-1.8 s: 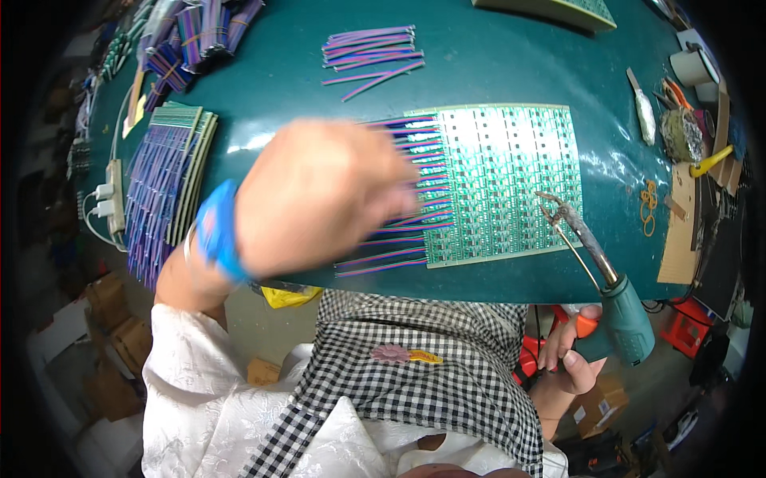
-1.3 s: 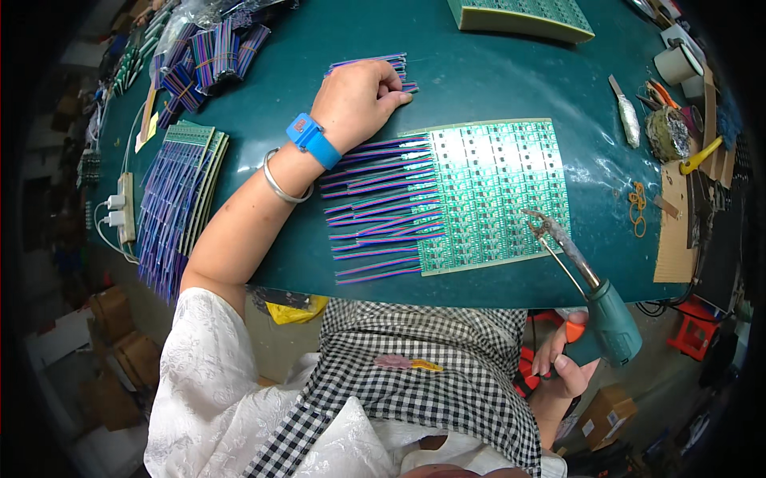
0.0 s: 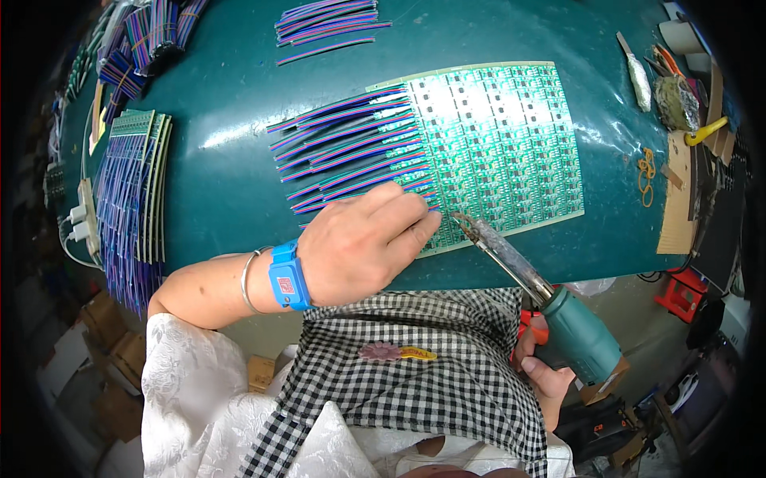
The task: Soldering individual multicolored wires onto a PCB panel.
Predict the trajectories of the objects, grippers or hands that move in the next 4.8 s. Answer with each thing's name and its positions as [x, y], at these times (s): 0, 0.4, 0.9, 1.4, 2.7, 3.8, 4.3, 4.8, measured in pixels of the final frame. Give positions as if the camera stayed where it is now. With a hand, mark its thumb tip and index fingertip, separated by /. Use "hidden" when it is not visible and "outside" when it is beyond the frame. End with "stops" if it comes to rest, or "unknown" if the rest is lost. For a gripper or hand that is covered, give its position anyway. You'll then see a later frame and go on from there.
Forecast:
right hand: [521, 367]/[531, 316] [516, 358]/[528, 324] [528, 358]/[539, 321] [520, 357]/[533, 324] [527, 365]/[541, 317] [511, 361]/[523, 333] [528, 358]/[537, 324] [514, 352]/[530, 326]

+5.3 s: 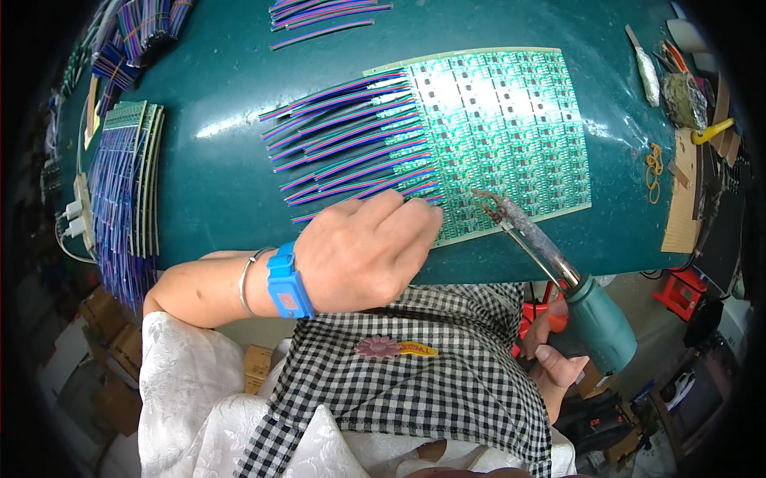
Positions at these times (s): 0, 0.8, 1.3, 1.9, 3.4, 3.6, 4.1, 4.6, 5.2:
teal soldering gun: [588, 300] [619, 280] [614, 275] [580, 305] [572, 299] [563, 297] [579, 297] [564, 300] [573, 302]
multicolored ribbon wire: [322, 32] [330, 33] [337, 27] [394, 218] hidden hidden hidden hidden hidden
left hand: [392, 251]/[429, 214] [352, 31]/[340, 22] [358, 20]/[348, 9] [395, 229]/[424, 218] [404, 218]/[435, 202] [403, 218]/[433, 201] [407, 226]/[435, 203] stops
right hand: [535, 355]/[551, 296] [566, 331]/[587, 280] [563, 329]/[581, 275] [533, 363]/[547, 307] [525, 355]/[539, 306] [516, 352]/[534, 307] [526, 351]/[537, 312] [516, 350]/[537, 314] [521, 350]/[537, 323]

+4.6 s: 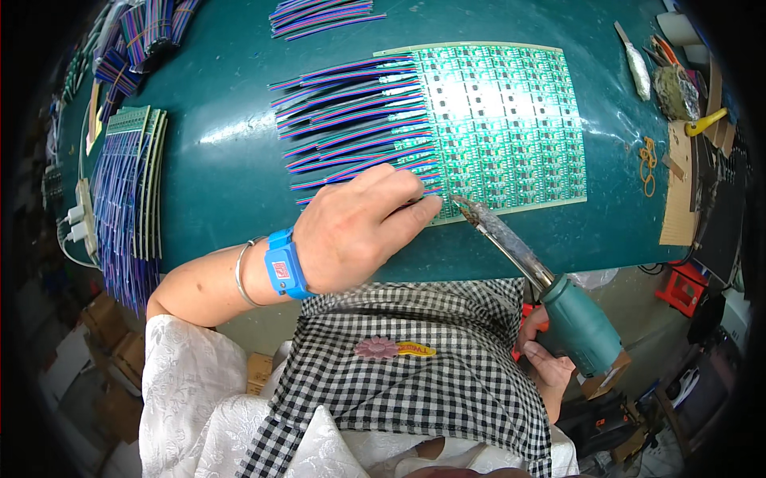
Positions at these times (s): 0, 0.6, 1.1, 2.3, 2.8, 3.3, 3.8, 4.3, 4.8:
left hand: [404, 222]/[428, 201] [407, 226]/[431, 203] [407, 225]/[434, 202] [399, 237]/[432, 205] stops

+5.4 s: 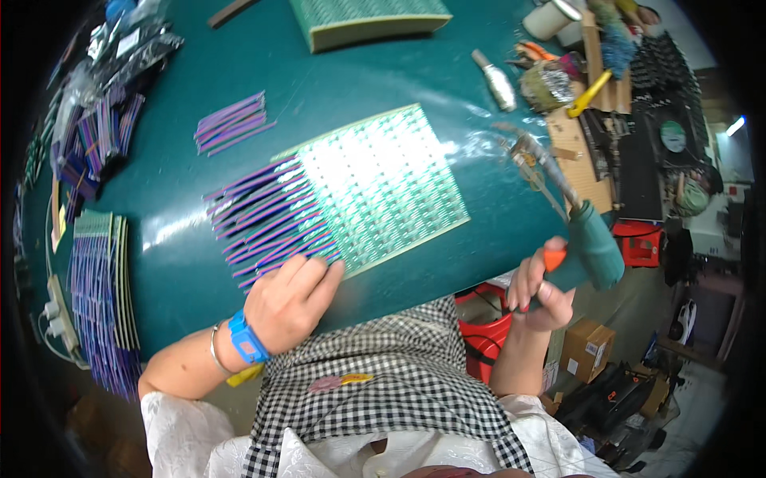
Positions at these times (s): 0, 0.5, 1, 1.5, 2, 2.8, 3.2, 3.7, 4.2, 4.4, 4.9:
teal soldering gun: [586, 222] [626, 144] [597, 203] [511, 287] [498, 315] [479, 316] [491, 308] [489, 311] [489, 305] [487, 309] [494, 307]
multicolored ribbon wire: [242, 137] [242, 137] [240, 139] [270, 206] [315, 284] hidden hidden hidden hidden hidden hidden
left hand: [318, 293]/[340, 266] [289, 272]/[294, 259] [255, 136]/[248, 133] [301, 223]/[314, 207] [323, 293]/[341, 270] [326, 300]/[343, 271] stops
right hand: [546, 286]/[550, 234] [591, 173]/[598, 154] [543, 267]/[566, 218] [478, 342]/[483, 294] [467, 357]/[473, 353] [455, 358]/[460, 349] [466, 359]/[465, 332] [464, 361]/[469, 338] [467, 357]/[465, 326] [463, 360]/[465, 332] [468, 359]/[471, 327]

